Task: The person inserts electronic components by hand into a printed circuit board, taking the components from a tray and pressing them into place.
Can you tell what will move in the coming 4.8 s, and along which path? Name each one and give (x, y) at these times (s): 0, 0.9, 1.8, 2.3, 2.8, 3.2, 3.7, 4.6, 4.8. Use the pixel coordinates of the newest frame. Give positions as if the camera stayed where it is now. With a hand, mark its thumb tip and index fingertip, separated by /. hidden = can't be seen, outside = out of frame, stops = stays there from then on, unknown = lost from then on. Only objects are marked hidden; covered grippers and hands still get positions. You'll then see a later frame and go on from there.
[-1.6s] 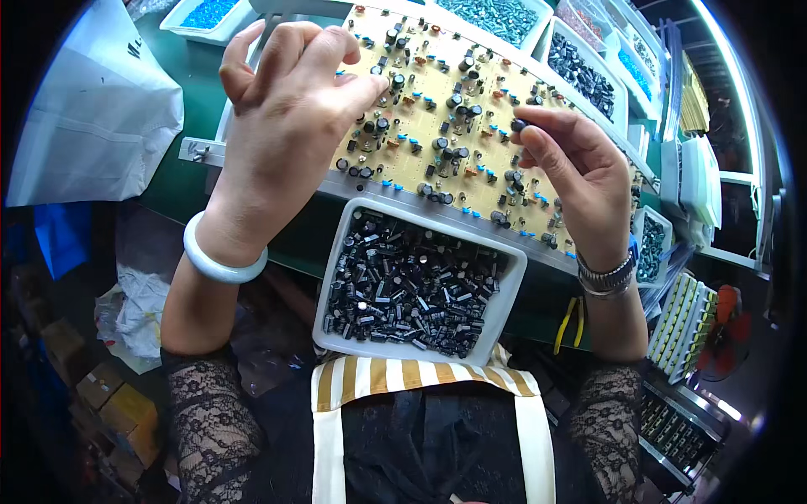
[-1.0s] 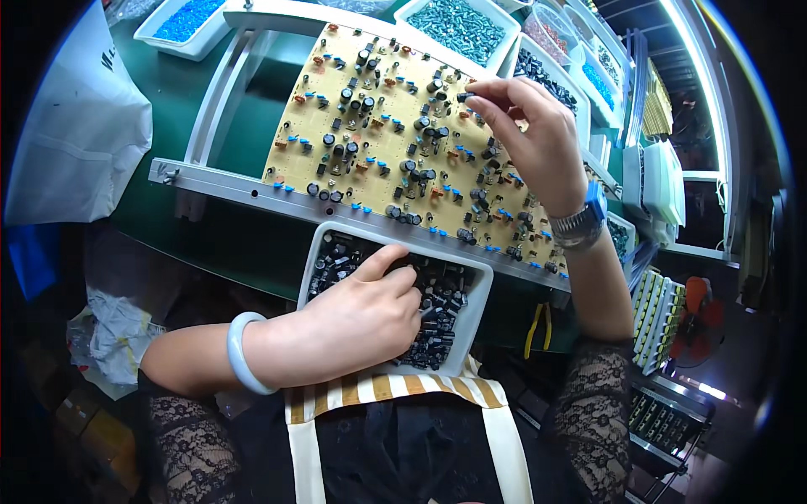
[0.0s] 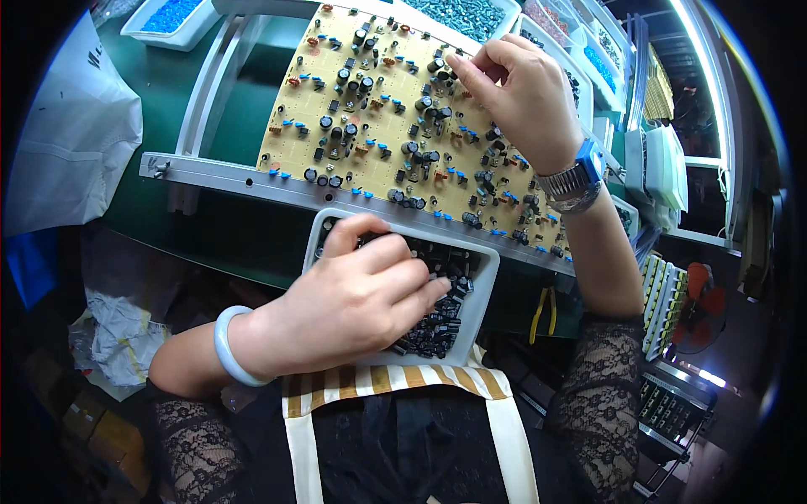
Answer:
black cylindrical capacitor: hidden hidden hidden hidden hidden (513, 263) (548, 242) (557, 239) (554, 237)
left hand: (411, 308)/(439, 285) (353, 48)/(361, 28) (362, 25)/(350, 22) (349, 33)/(343, 23) (356, 27)/(355, 14) (418, 307)/(426, 281) (479, 316)/(489, 302) (471, 322)/(494, 297) (466, 326)/(492, 301)
right hand: (451, 64)/(476, 70) (388, 328)/(361, 306) (392, 334)/(354, 312) (384, 334)/(349, 308) (377, 332)/(370, 316) (500, 285)/(494, 259) (548, 251)/(551, 233) (562, 253)/(563, 240) (554, 250)/(554, 236)

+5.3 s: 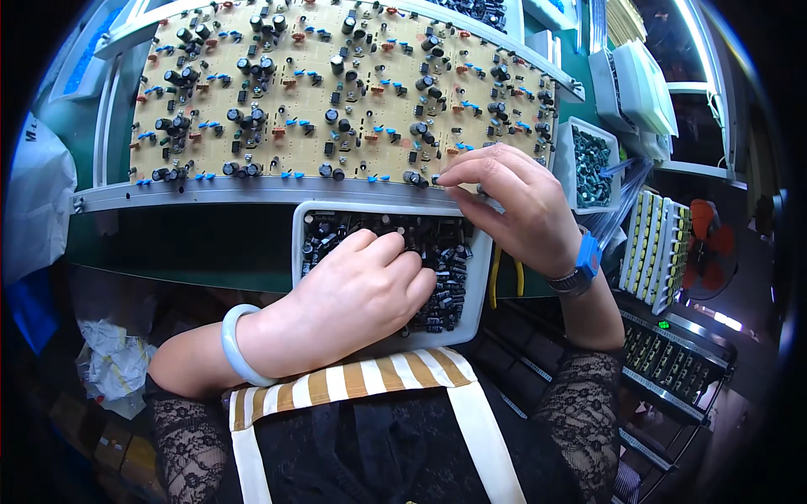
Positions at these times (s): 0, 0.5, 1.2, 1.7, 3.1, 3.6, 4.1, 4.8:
black cylindrical capacitor: hidden (385, 223) (343, 166) (344, 162) hidden (350, 172) stops
black cylindrical capacitor: hidden hidden hidden hidden hidden (453, 135) (443, 133) (431, 128)
left hand: (393, 296)/(404, 281) (360, 241)/(375, 216) (328, 170)/(338, 153) (335, 157)/(340, 146) (344, 178)/(362, 152) (389, 307)/(393, 289) (384, 262)/(419, 233) (329, 161)/(357, 127)
right hand: (457, 194)/(450, 178) (446, 200)/(448, 186) (399, 307)/(375, 290) (401, 303)/(374, 281) (422, 258)/(408, 233) (464, 150)/(459, 126) (455, 140)/(460, 124) (441, 130)/(464, 123)

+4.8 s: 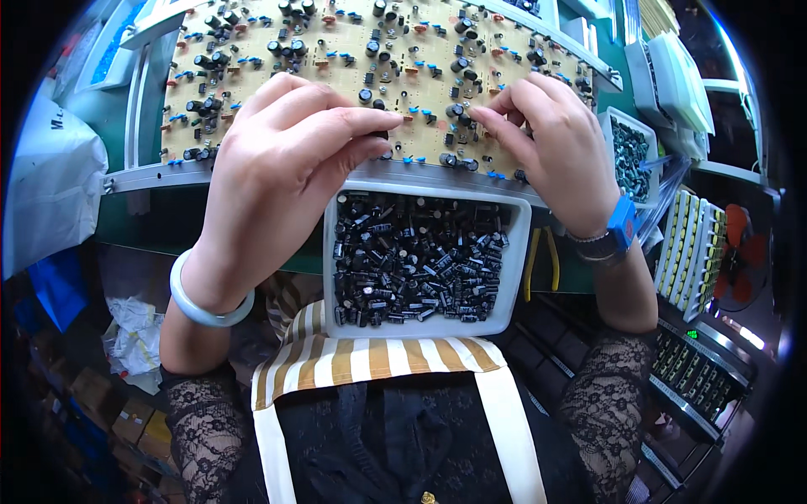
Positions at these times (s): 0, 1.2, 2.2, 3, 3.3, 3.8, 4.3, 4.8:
black cylindrical capacitor: (380, 134) (388, 101) stops
black cylindrical capacitor: hidden hidden (500, 78) (481, 73) stops
black cylindrical capacitor: hidden hidden hidden hidden hidden (447, 227) (531, 121) (527, 124)
left hand: (364, 144)/(392, 111) (380, 92)/(383, 82) (421, 286)/(421, 278) (419, 282)/(455, 251) (403, 295)/(425, 267) (411, 281)/(408, 263) (408, 285)/(410, 269) (424, 274)/(433, 260)
right hand: (478, 115)/(501, 110) (426, 301)/(424, 277) (511, 94)/(499, 66) (489, 85)/(482, 63) (481, 179)/(483, 165) (475, 246)/(464, 227) (526, 131)/(509, 108) (533, 131)/(510, 95)

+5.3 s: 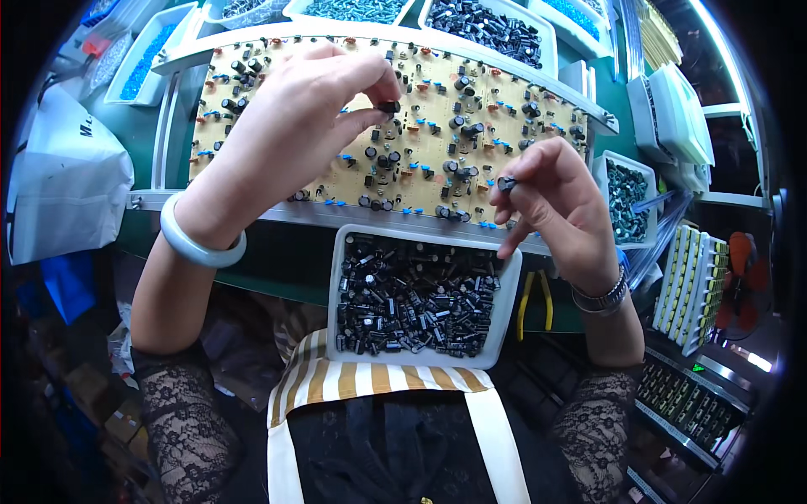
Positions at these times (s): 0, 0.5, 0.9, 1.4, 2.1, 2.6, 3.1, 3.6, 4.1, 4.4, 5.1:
black cylindrical capacitor: (507, 184) (557, 188) (568, 170) (512, 100) (485, 92) stops
left hand: (375, 108)/(394, 94) (380, 100)/(392, 95) (391, 78)/(396, 88) (391, 118)/(416, 114) (403, 328)/(404, 320) (414, 240)/(442, 226) (377, 75)/(388, 61) (388, 59)/(398, 59) (395, 59)/(390, 71) (394, 185)/(426, 171) (449, 315)/(477, 302)
right hand: (517, 193)/(494, 166) (561, 192)/(550, 165) (578, 164)/(547, 152) (520, 113)/(510, 96) (496, 102)/(487, 86) (498, 95)/(493, 75) (424, 332)/(396, 311) (419, 337)/(391, 315) (421, 338)/(400, 316) (428, 336)/(430, 323) (533, 281)/(526, 264)

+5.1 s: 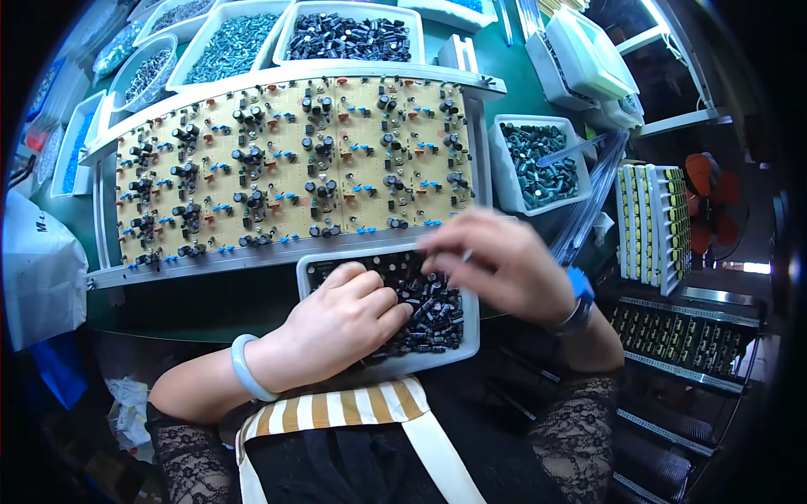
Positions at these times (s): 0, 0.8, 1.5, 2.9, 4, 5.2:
black cylindrical capacitor: hidden hidden hidden hidden (478, 159) (459, 140)
left hand: (375, 327)/(400, 307) (403, 316)/(414, 307) (408, 313)/(409, 295) (387, 93)/(382, 86) (439, 219)/(432, 206) (392, 296)/(405, 282)
right hand: (441, 272)/(428, 257) (472, 114)/(466, 103) (472, 116)/(456, 101) (390, 350)/(379, 329) (483, 166)/(471, 145) (475, 151)/(463, 134)

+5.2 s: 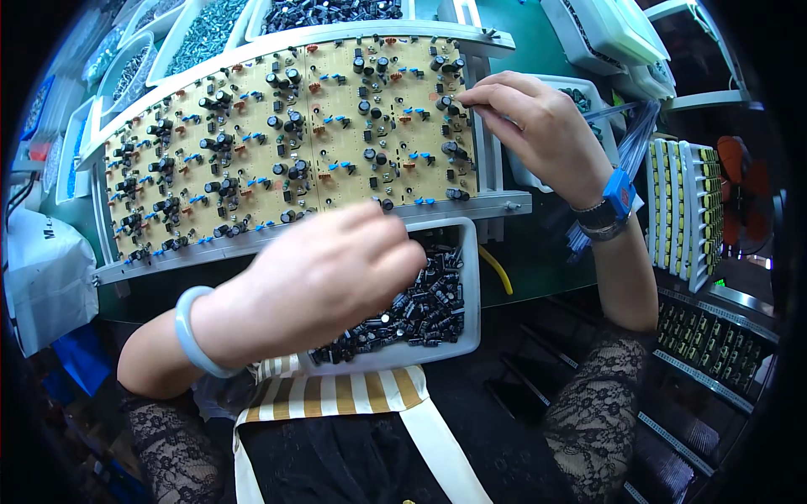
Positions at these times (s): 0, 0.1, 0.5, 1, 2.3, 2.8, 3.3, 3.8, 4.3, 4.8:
black cylindrical capacitor: hidden (395, 227) (369, 135) (379, 105) hidden (390, 104) stops
black cylindrical capacitor: hidden hidden hidden hidden hidden (491, 152) (480, 144) (473, 149) stops
black cylindrical capacitor: hidden hidden hidden hidden hidden hidden hidden hidden (385, 161) (392, 142)
left hand: (382, 282)/(395, 267) (378, 241)/(393, 224) (351, 148)/(364, 124) (363, 115)/(377, 94) (394, 110)/(381, 95) (385, 326)/(382, 318) (388, 332)/(392, 321) (394, 259)/(423, 239) (364, 175)/(387, 151) (379, 144)/(389, 130)
right hand: (481, 115)/(465, 97) (482, 115)/(464, 97) (480, 115)/(462, 97) (478, 116)/(462, 95) (395, 330)/(392, 317) (501, 159)/(489, 139) (491, 154)/(486, 134) (482, 158)/(480, 141) (479, 154)/(478, 136) (389, 345)/(388, 316)

